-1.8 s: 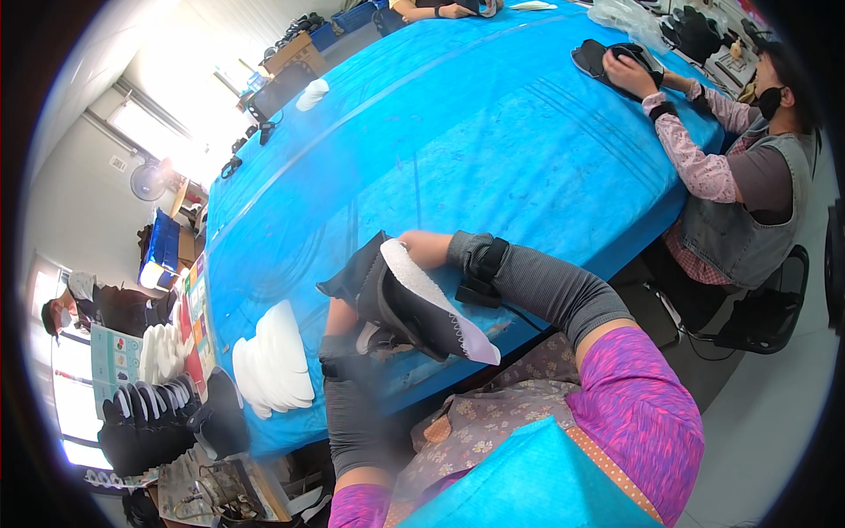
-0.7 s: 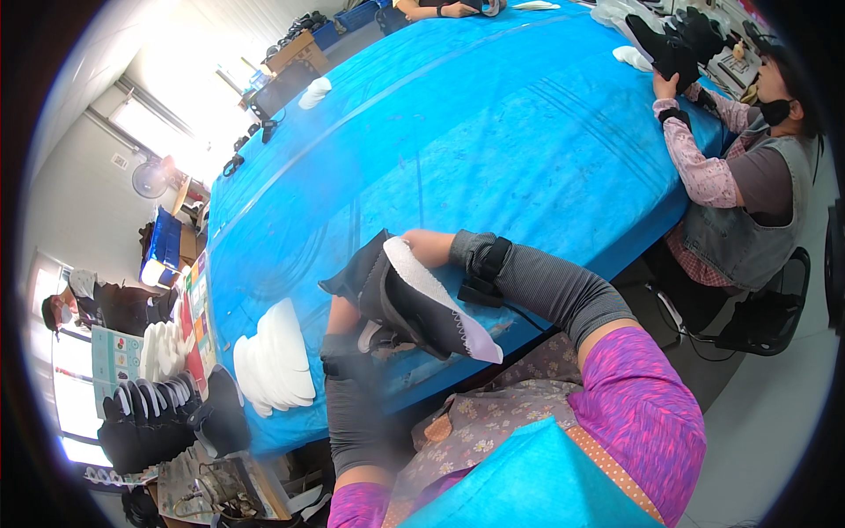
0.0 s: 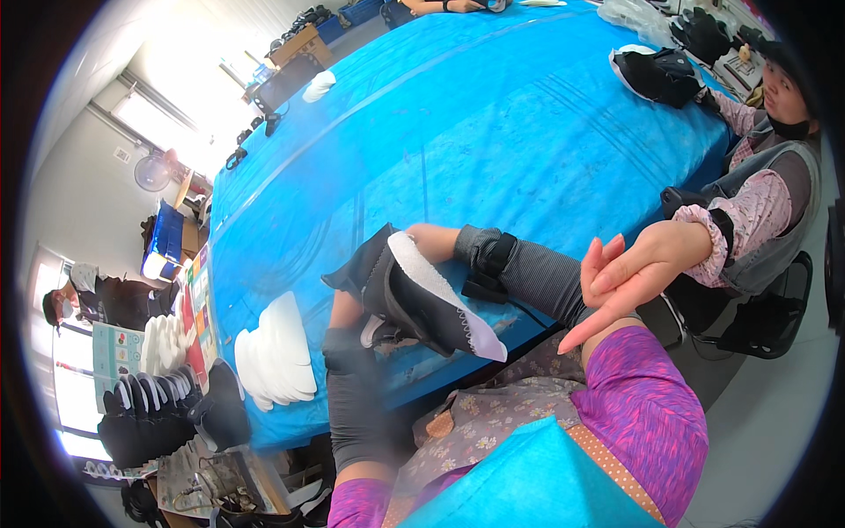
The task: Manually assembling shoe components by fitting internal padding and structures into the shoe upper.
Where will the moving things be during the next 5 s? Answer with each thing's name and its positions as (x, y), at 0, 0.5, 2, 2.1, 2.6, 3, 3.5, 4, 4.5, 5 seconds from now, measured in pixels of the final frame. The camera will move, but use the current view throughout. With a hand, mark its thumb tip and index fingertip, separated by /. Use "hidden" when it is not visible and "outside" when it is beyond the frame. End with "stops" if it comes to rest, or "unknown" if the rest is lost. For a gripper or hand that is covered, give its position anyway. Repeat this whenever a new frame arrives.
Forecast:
black shoe upper with white trim: (412, 292) (412, 291) (295, 278) (295, 277) (302, 275) (322, 267) (327, 277) (326, 264) (322, 259) (319, 264)
left hand: (388, 274)/(383, 249) (388, 276)/(383, 252) (338, 270)/(329, 252) (340, 275)/(332, 257) (332, 263)/(330, 250) (335, 267)/(335, 256) (340, 268)/(325, 259) (378, 268)/(349, 251) (337, 275)/(338, 255) (337, 263)/(346, 250)
right hand: (393, 257)/(398, 262) (390, 255)/(393, 258) (402, 222)/(394, 219) (402, 222)/(394, 220) (400, 223)/(394, 222) (397, 227)/(385, 214) (403, 237)/(378, 221) (409, 236)/(383, 214) stops

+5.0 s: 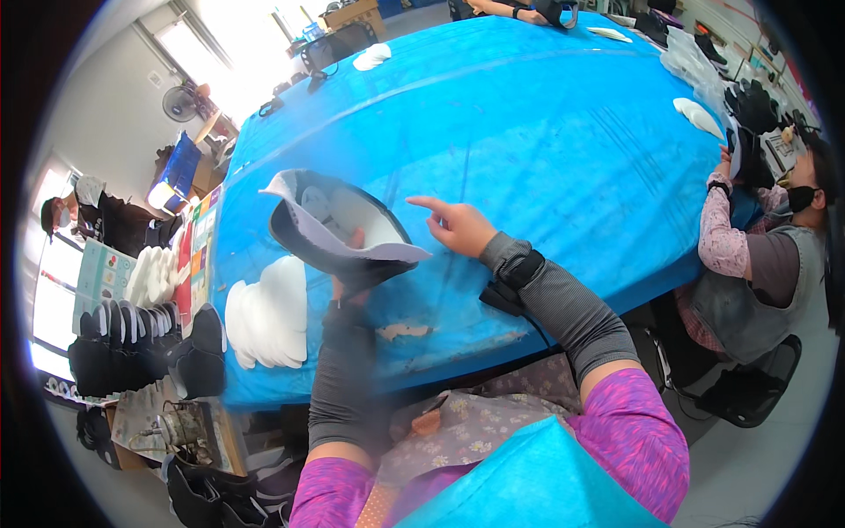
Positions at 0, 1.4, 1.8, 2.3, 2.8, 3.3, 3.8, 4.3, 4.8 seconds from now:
black shoe upper with white trim: (341, 232) (397, 254) (416, 256) (418, 231) (438, 254) (464, 255) (453, 188) (462, 203) (457, 184)
left hand: (360, 236)/(370, 225) (395, 249)/(383, 224) (404, 249)/(401, 231) (394, 250)/(397, 234) (380, 248)/(403, 239) (405, 261)/(409, 242) (355, 234)/(394, 218) (369, 237)/(384, 217) (371, 241)/(387, 210)
right hand: (434, 227)/(415, 197) (424, 237)/(408, 236) (421, 243)/(420, 249) (421, 239)/(416, 243) (427, 245)/(421, 247) (431, 240)/(424, 242) (437, 211)/(429, 212) (448, 217)/(441, 218) (443, 223)/(437, 225)

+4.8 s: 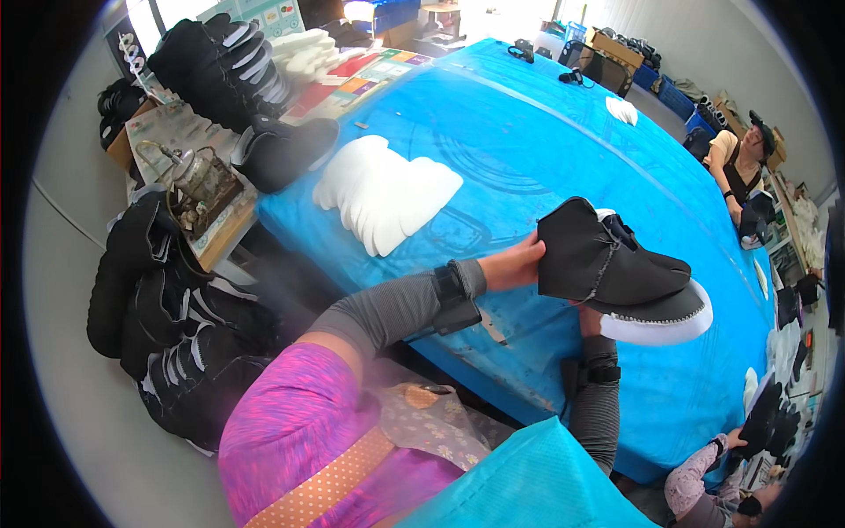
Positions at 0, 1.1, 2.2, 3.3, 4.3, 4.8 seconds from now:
black shoe upper with white trim: (614, 271) (532, 140) (276, 140) (281, 145) stops
left hand: (544, 243)/(561, 232) (458, 186)/(475, 168) (230, 125)/(214, 126) (178, 213)/(153, 205) (206, 202)/(186, 191) (199, 199)/(179, 187)
right hand: (578, 281)/(570, 276) (564, 278)/(554, 280) (558, 283)/(552, 283) (558, 276)/(552, 278) (550, 280)/(544, 282) (544, 276)/(538, 276)

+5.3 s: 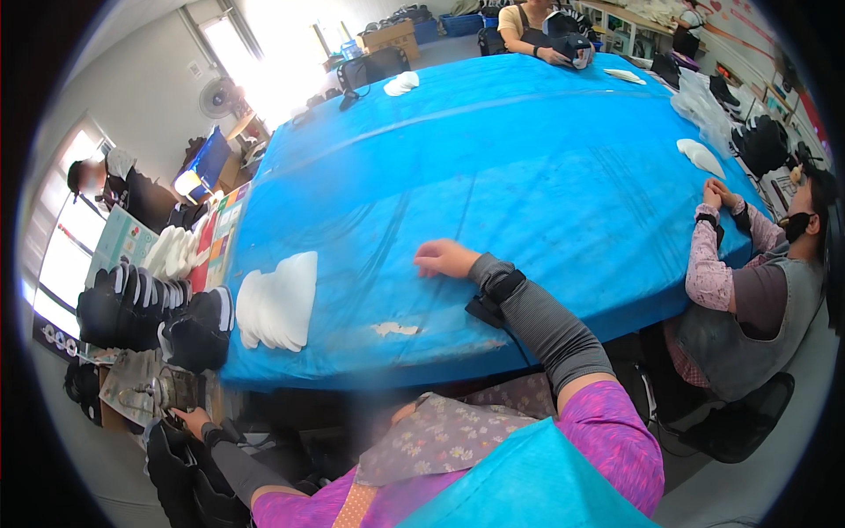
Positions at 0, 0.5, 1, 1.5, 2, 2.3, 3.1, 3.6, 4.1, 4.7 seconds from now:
black shoe upper with white trim: hidden hidden hidden hidden (351, 271) (351, 271) (351, 271) (351, 271) (357, 271) (413, 281)
left hand: (191, 419)/(169, 416) (180, 413)/(156, 411) (188, 411)/(167, 409) (184, 411)/(162, 413) (195, 412)/(193, 413) (200, 425)/(194, 423) (178, 386)/(175, 386) (262, 282)/(269, 282) (302, 262)/(321, 257) (352, 265)/(370, 253)
right hand: (410, 263)/(410, 266) (410, 263)/(410, 266) (413, 263)/(413, 266) (414, 262)/(415, 266) (416, 261)/(417, 264) (417, 265)/(411, 260) (410, 264)/(410, 268) (412, 261)/(413, 266) (412, 251)/(407, 249) (433, 218)/(417, 216)

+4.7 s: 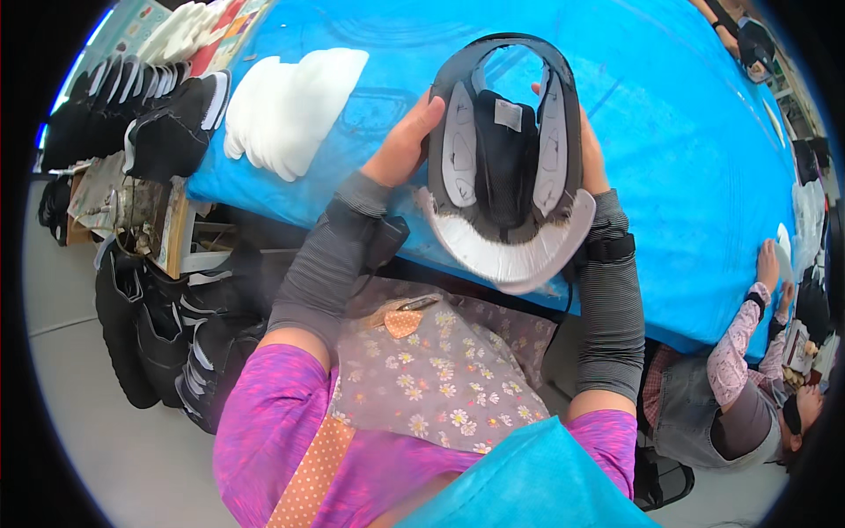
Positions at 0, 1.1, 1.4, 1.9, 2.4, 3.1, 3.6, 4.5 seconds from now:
black shoe upper with white trim: (506, 161) (564, 180) (606, 141) (613, 165) outside outside outside outside
left hand: (433, 95)/(463, 90) (466, 137)/(484, 122) (487, 145)/(522, 136) (525, 188)/(543, 157) outside (569, 21)/outside (564, 19)/outside (557, 15)/outside
right hand: (575, 103)/(549, 84) (564, 141)/(552, 141) (567, 140)/(555, 142) (584, 123)/(573, 126) (682, 112)/(666, 89) (729, 97)/(709, 50) (716, 94)/(691, 50) (719, 94)/(695, 46)

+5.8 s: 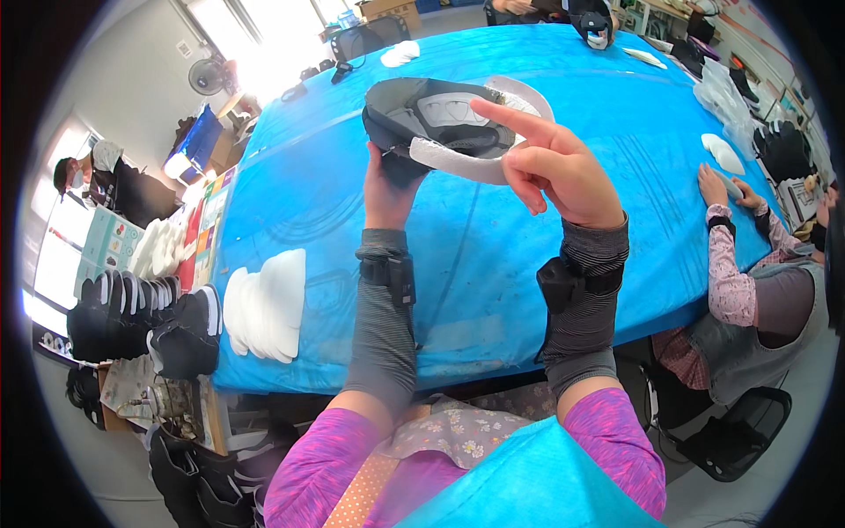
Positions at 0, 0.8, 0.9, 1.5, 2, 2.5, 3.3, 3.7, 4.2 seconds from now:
black shoe upper with white trim: (449, 129) (437, 158) (438, 159) (449, 161) (463, 162) (480, 185) stops
left hand: (375, 145)/(399, 127) (364, 154)/(383, 152) (367, 154)/(387, 152) (382, 157)/(393, 151) (399, 169)/(414, 165) (406, 160)/(428, 162) (407, 161)/(427, 161) (410, 160)/(430, 161) (419, 156)/(441, 155)
right hand: (517, 158)/(480, 110) (533, 163)/(490, 122) (535, 163)/(493, 122) (528, 166)/(485, 133) (549, 132)/(537, 127) (545, 163)/(509, 162) (541, 164)/(511, 161) (545, 164)/(517, 161) (470, 207)/(477, 175)

